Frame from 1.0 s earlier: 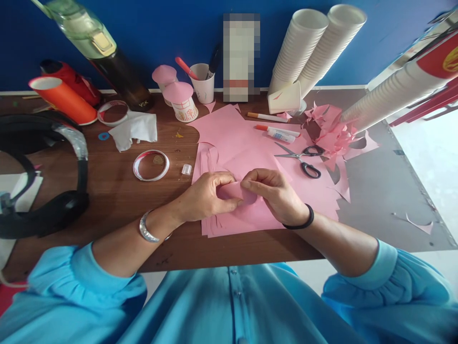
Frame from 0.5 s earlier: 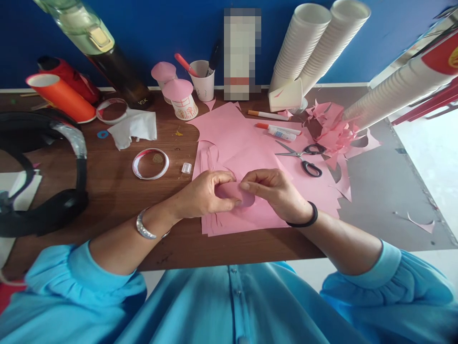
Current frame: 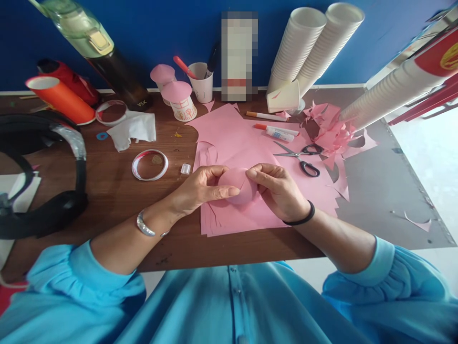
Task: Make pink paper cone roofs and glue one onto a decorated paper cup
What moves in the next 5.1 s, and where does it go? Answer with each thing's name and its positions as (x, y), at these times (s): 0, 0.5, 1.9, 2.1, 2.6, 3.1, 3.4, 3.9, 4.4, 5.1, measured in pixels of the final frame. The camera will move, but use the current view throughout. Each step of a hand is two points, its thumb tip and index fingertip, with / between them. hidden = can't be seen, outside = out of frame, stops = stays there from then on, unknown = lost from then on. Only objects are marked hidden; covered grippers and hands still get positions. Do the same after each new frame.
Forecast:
pink paper cone: (237, 186) (234, 190) (233, 191) (234, 187) (231, 178) (233, 175) (235, 178) (233, 178) (226, 173) (229, 173)
left hand: (241, 196)/(238, 186) (243, 194)/(239, 191) (240, 195)/(236, 193) (239, 186)/(241, 183) (231, 181)/(235, 174) (234, 182)/(235, 180) (235, 184)/(239, 180) (229, 177)/(237, 175) (220, 168)/(224, 167) (219, 165)/(222, 172)
right hand: (246, 170)/(251, 182) (237, 181)/(244, 190) (235, 183)/(243, 195) (242, 174)/(248, 187) (245, 176)/(248, 184) (235, 190)/(235, 186) (235, 191)/(237, 190) (237, 186)/(237, 187) (244, 176)/(244, 177) (243, 176)/(246, 181)

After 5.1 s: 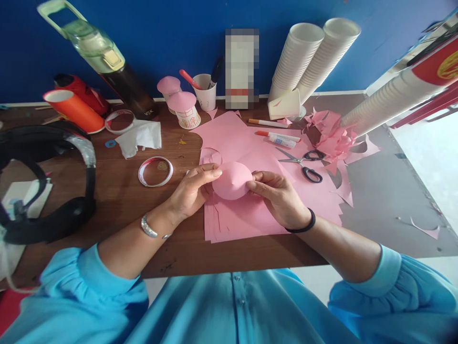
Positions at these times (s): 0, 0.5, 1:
right hand: (247, 183)/(249, 188) (242, 195)/(243, 194) (245, 187)/(247, 195)

